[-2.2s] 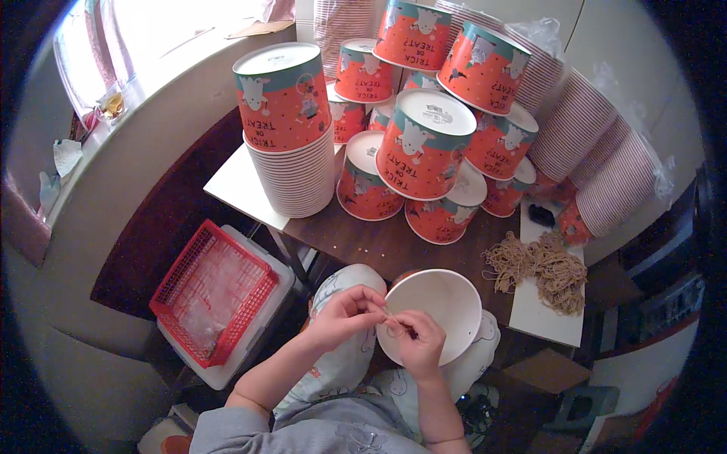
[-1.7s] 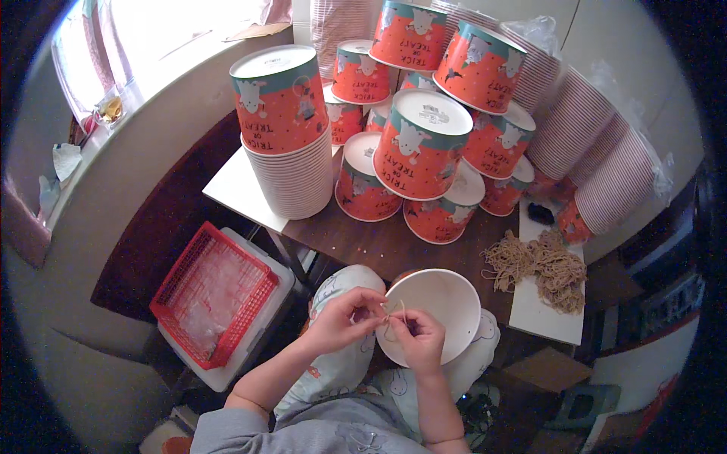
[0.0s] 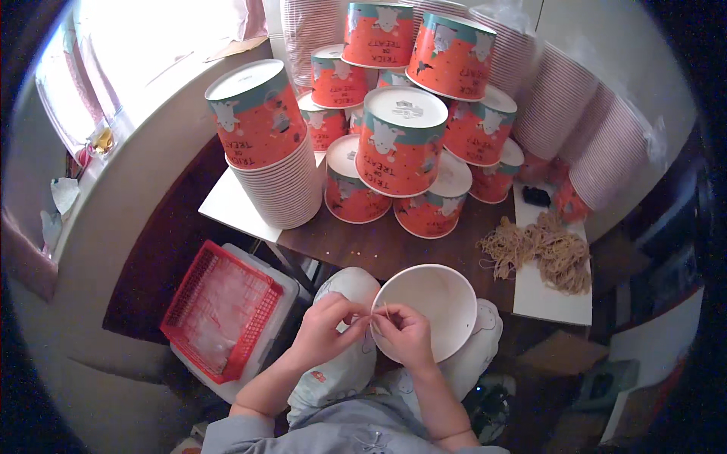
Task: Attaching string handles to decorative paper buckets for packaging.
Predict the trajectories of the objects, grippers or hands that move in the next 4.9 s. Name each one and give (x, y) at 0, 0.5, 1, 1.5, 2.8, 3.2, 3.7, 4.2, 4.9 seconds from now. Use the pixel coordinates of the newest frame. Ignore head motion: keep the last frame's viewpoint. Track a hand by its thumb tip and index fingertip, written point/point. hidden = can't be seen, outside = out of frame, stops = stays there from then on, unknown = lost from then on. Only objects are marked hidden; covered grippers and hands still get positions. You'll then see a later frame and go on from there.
piece of twine: (374, 317) (364, 329) (370, 342) (372, 345) (364, 357) (357, 364) (352, 364) (337, 369) (364, 364)
left hand: (365, 323)/(363, 315) (352, 333)/(350, 325) (361, 351)/(362, 343) (359, 353)/(364, 346) (348, 346)/(353, 340) (349, 372)/(355, 371) (349, 363)/(355, 368) (360, 331)/(366, 337) (352, 345)/(356, 344)
right hand: (376, 317)/(376, 312) (373, 328)/(370, 326) (376, 343)/(376, 339) (378, 349)/(378, 345) (350, 415)/(352, 406) (322, 439)/(320, 432) (319, 432)/(318, 436) (280, 422)/(290, 434) (370, 404)/(369, 418)

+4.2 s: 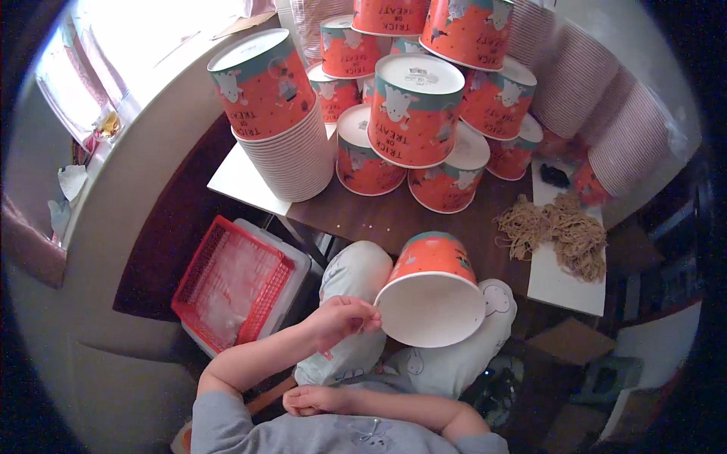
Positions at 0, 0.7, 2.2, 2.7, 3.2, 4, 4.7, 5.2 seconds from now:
orange Halloween paper bucket: (431, 291) (428, 289) (425, 307) (425, 305) (425, 305) (426, 306) (426, 298) (437, 286)
piece of twine: (344, 347) (373, 343) (426, 305) (451, 338) (449, 335) (448, 333) (385, 287) (463, 309)
left hand: (369, 309)/(376, 314) (361, 323)/(365, 321) (380, 323)/(372, 309) (365, 305)/(359, 288) (369, 300)/(366, 283) (382, 285)/(394, 273) (371, 281)/(370, 273) (366, 275)/(369, 273)
right hand: (284, 401)/(295, 414) (375, 387)/(374, 400) (424, 299)/(417, 297) (404, 297)/(404, 289) (398, 299)/(397, 293) (396, 292)/(397, 288) (373, 323)/(399, 286) (387, 332)/(396, 292)

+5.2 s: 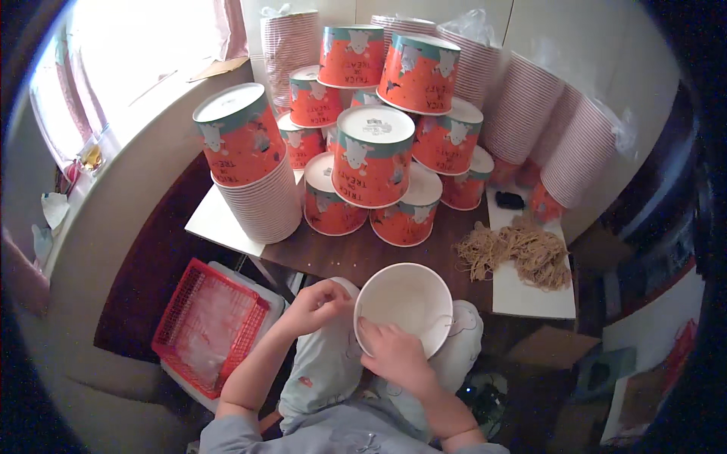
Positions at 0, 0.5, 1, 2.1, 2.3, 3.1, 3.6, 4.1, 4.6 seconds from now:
piece of twine: (429, 327) (364, 303) (392, 299) (370, 306) (373, 305) (372, 306) (376, 305) (375, 306) (373, 312)
left hand: (338, 305)/(341, 303) (293, 263)/(291, 275) (384, 304)/(384, 296) (362, 304)/(357, 295) (368, 309)/(363, 293) (357, 312)/(356, 305) (364, 310)/(368, 299) (367, 310)/(371, 298) (364, 317)/(372, 288)
right hand: (363, 356)/(366, 318) (388, 345)/(390, 319) (410, 295)/(401, 296) (374, 319)/(375, 310) (374, 311)/(373, 304) (378, 310)/(381, 307) (380, 310)/(382, 304) (379, 310)/(381, 305) (375, 315)/(378, 310)

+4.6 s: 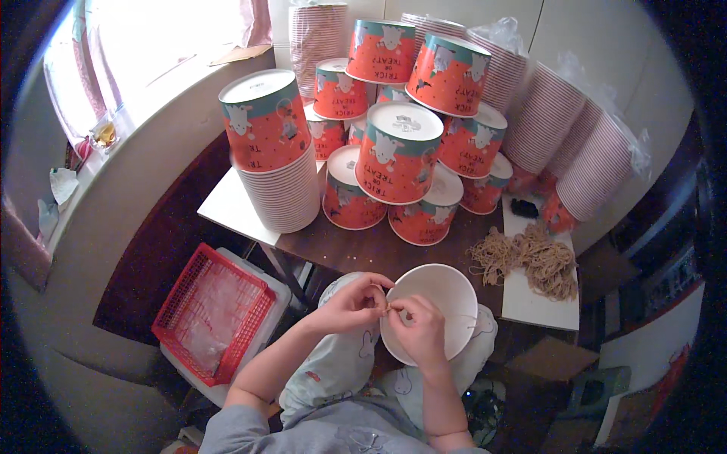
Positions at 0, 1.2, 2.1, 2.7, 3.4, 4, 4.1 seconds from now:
piece of twine: (390, 309) (411, 313) (416, 309) (417, 308) (415, 319) stops
left hand: (380, 314)/(390, 284) (383, 312)/(388, 295) (385, 311)/(387, 302) (392, 311)/(397, 297) (383, 330)/(383, 319) stops
right hand: (391, 312)/(394, 307) (394, 310)/(398, 308) (405, 305)/(403, 305) (400, 305)/(398, 302) (395, 318)/(392, 317) (400, 324)/(397, 321) (400, 323)/(398, 321)

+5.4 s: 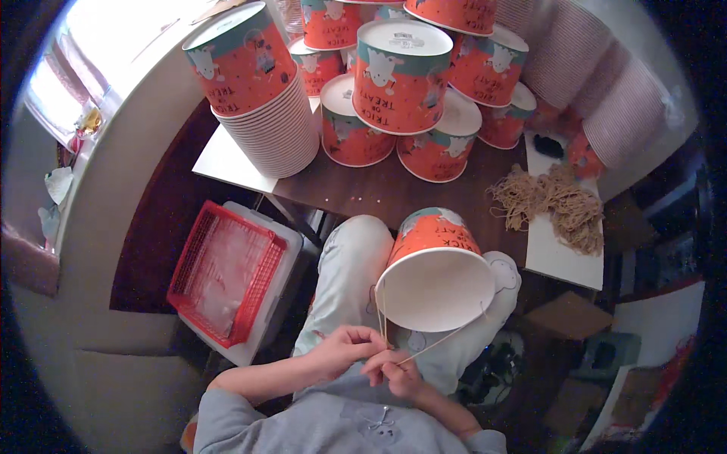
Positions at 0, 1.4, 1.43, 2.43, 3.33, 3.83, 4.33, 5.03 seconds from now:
orange Halloween paper bucket: (435, 270) (428, 274) (427, 275) (429, 277) (427, 284) (430, 284) (422, 306) (421, 293)
piece of twine: (400, 359) (371, 357) (372, 359) (365, 329) (357, 338) (368, 354) (390, 370) hidden
stack of nested paper buckets: (254, 93) (254, 93) (254, 93) (254, 93) (254, 93) (254, 93) (254, 93) (271, 74)
left hand: (381, 345)/(385, 351) (363, 312)/(364, 315) (363, 313)/(365, 315) (354, 317)/(358, 319) (361, 316)/(362, 321) (357, 309)/(356, 306) (337, 245)/(310, 203) (292, 138)/(247, 118)
right hand: (379, 362)/(363, 370) (381, 383)/(381, 361) (384, 387)/(383, 366) (359, 347)/(360, 350) (350, 361)/(354, 362) (375, 402)/(373, 397) (401, 413)/(408, 405) (448, 339)/(461, 314)

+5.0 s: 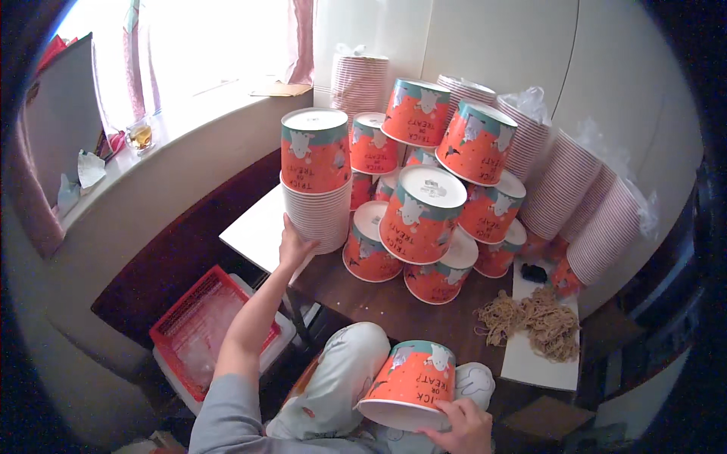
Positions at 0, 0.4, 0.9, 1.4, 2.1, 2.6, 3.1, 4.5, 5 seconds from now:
orange Halloween paper bucket: (411, 386) (410, 385) (404, 389) (413, 341) (281, 244) (287, 229) (288, 236) (280, 234) (281, 233)
piece of twine: hidden hidden hidden hidden (293, 288) (326, 270) (304, 286) (298, 279) (298, 278)
stack of nested paper buckets: (316, 182) (325, 177) (331, 173) stops
left hand: (317, 242)/(283, 211) (323, 233)/(292, 207) (324, 228)/(296, 201) (337, 249)/(333, 244) (265, 249)/(247, 221) (268, 233)/(250, 223) (281, 245)/(264, 233) (264, 246)/(253, 228) (263, 243)/(253, 227)
right hand: (430, 423)/(443, 402) (438, 411)/(448, 404) (436, 405)/(447, 401) (441, 387)/(463, 390) (311, 265)/(311, 263) (316, 292)/(321, 281) (313, 299)/(309, 291) (313, 285)/(303, 277) (312, 284)/(308, 282)

